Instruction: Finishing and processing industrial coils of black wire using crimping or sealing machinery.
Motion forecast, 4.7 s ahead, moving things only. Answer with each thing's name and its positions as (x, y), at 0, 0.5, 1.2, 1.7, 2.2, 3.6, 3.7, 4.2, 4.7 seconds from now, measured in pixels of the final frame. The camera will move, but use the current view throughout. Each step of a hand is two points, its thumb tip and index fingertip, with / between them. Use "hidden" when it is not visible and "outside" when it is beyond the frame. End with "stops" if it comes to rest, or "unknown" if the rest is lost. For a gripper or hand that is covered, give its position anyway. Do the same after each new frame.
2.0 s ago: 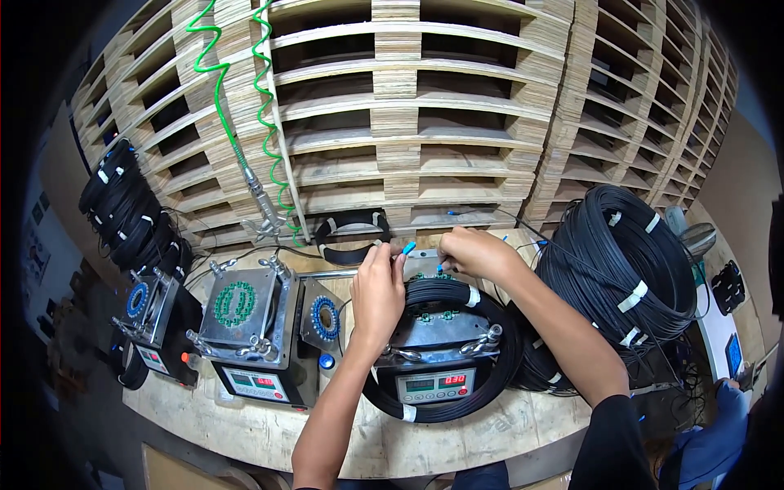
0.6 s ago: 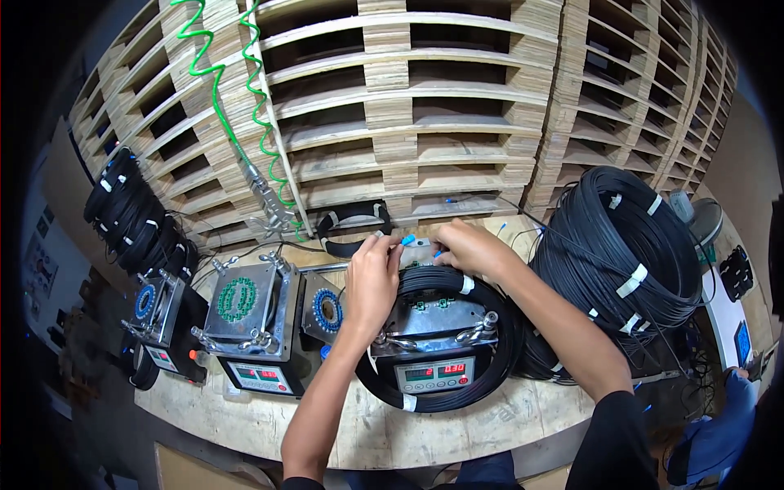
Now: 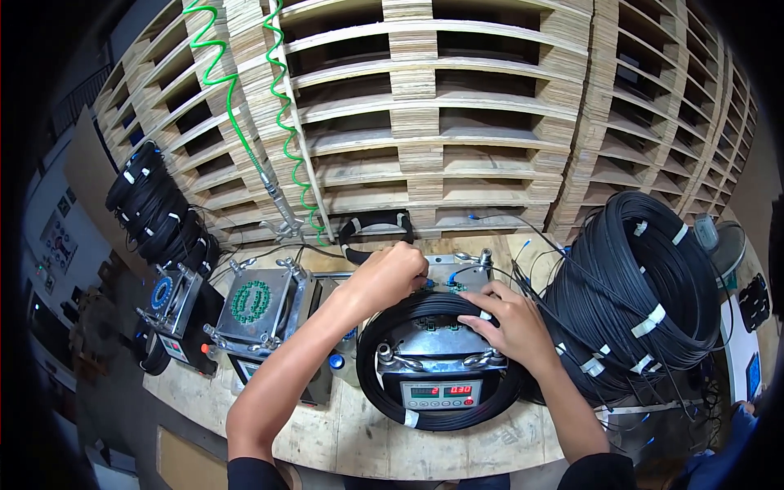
metal clamp lever: (467, 257) (467, 257) (467, 257) (467, 257) (467, 257) (480, 249) stops
metal clamp lever: hidden hidden hidden (409, 257) (409, 257) (421, 255) stops
left hand: (419, 280)/(418, 276) (426, 274)/(429, 269) (433, 260)/(429, 263) (410, 272)/(411, 274) (409, 270)/(408, 265) (427, 264)/(455, 261) (432, 263)/(459, 261) (431, 264)/(458, 260) (430, 264)/(453, 264)
right hand: (465, 323)/(469, 298) (474, 322)/(480, 296) (474, 322)/(481, 292) (475, 317)/(472, 289) (482, 323)/(481, 295) (473, 232)/(473, 241) (483, 229)/(482, 242) (486, 234)/(486, 234) (484, 242)/(484, 228)

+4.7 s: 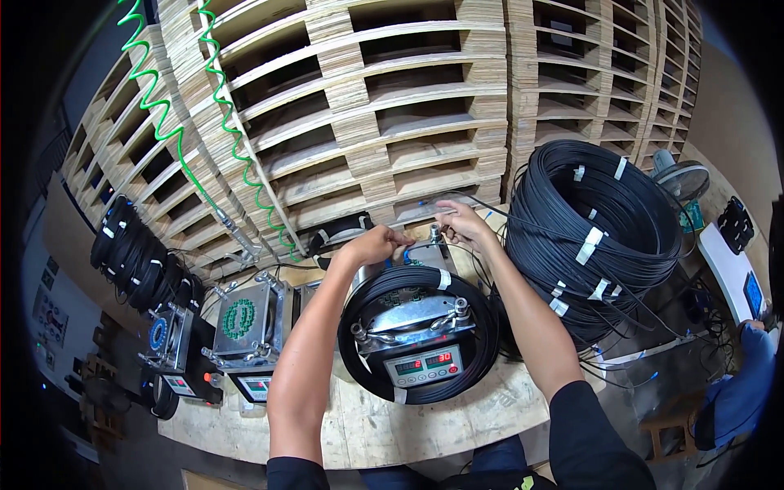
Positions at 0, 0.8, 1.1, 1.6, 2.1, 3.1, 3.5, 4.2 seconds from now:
metal clamp lever: (381, 246) (370, 249) (369, 243) (362, 242) (360, 241) (350, 244) stops
metal clamp lever: (379, 338) (379, 338) (379, 338) (379, 338) (379, 338) (367, 337) (356, 340) (356, 340)
left hand: (390, 251)/(411, 247) (378, 237)/(388, 236) (354, 233)/(358, 232) (339, 240)/(350, 240) (348, 236)/(358, 242) (384, 342)/(375, 336) (361, 344)/(356, 330) (354, 346)/(351, 341)
right hand: (438, 221)/(436, 209) (431, 218)/(440, 203) (427, 216)/(436, 203) (431, 213)/(440, 202) (433, 213)/(440, 203) (438, 198)/(442, 197) (472, 313)/(464, 302) (468, 328)/(463, 307)

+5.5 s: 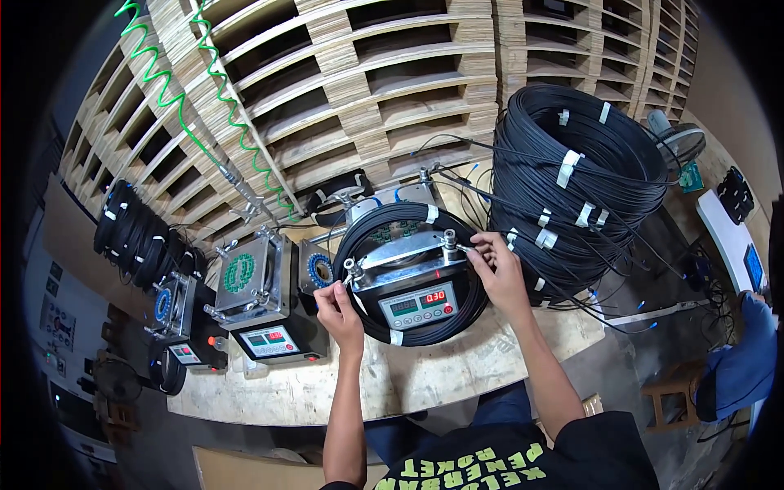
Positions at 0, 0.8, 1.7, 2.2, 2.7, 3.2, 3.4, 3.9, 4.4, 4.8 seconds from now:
right hand: (472, 251)/(475, 241) (466, 250)/(472, 251) (445, 312)/(450, 305) (441, 309)/(449, 305) (446, 308)/(455, 310) (465, 260)/(488, 238) (468, 266)/(477, 253) (469, 276)/(487, 263) (488, 259)/(483, 251) (488, 238)/(481, 243)

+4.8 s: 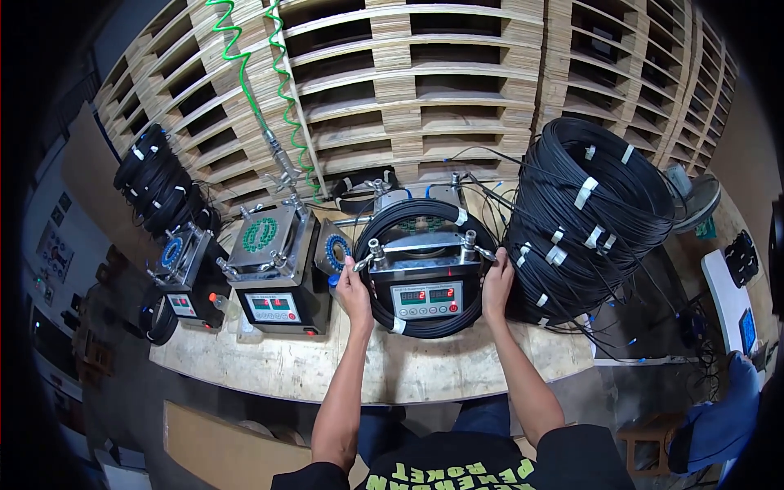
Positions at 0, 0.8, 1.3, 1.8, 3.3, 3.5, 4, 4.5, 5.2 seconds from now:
left hand: (346, 261)/(365, 266) (363, 266)/(357, 266) (338, 190)/(339, 191) (365, 177)/(365, 188) (358, 177)/(368, 191) (352, 176)/(361, 190) (355, 176)/(367, 188) (361, 174)/(363, 187) (345, 177)/(352, 184)
right hand: (500, 250)/(492, 255) (488, 247)/(488, 252) (480, 193)/(475, 191) (459, 172)/(462, 186) (474, 175)/(462, 193) (473, 172)/(459, 182) (480, 172)/(468, 181) (481, 171)/(471, 176) (487, 170)/(475, 174)

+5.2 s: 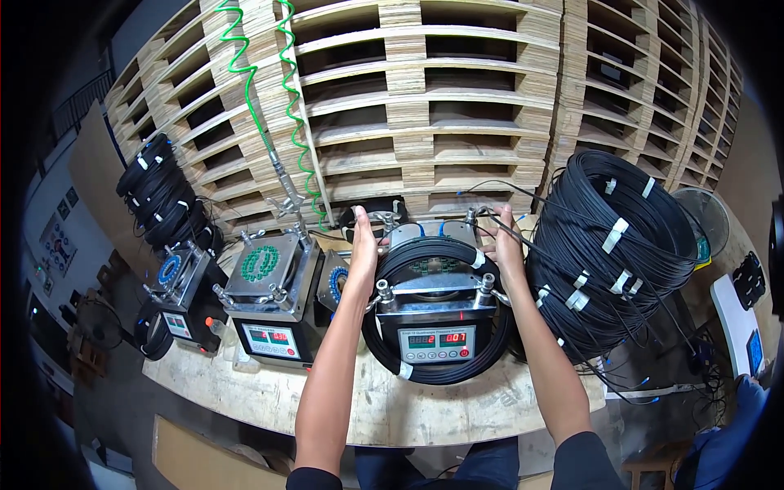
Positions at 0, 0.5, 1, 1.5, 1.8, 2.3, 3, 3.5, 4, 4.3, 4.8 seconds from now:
left hand: (358, 207)/(365, 214) (358, 209)/(363, 218) (363, 209)/(374, 221) (374, 211)/(375, 221) (376, 211)/(373, 220) (372, 212)/(369, 218) (372, 209)/(372, 219) (373, 210)/(374, 221) stops
right hand: (509, 206)/(495, 210) (505, 208)/(491, 214) (495, 209)/(486, 216) (496, 211)/(484, 223) (493, 212)/(483, 220) (496, 209)/(488, 215) (503, 223)/(495, 218) (489, 225)/(483, 211) (488, 225)/(487, 205) (490, 220)/(482, 213) (488, 222)/(478, 223)

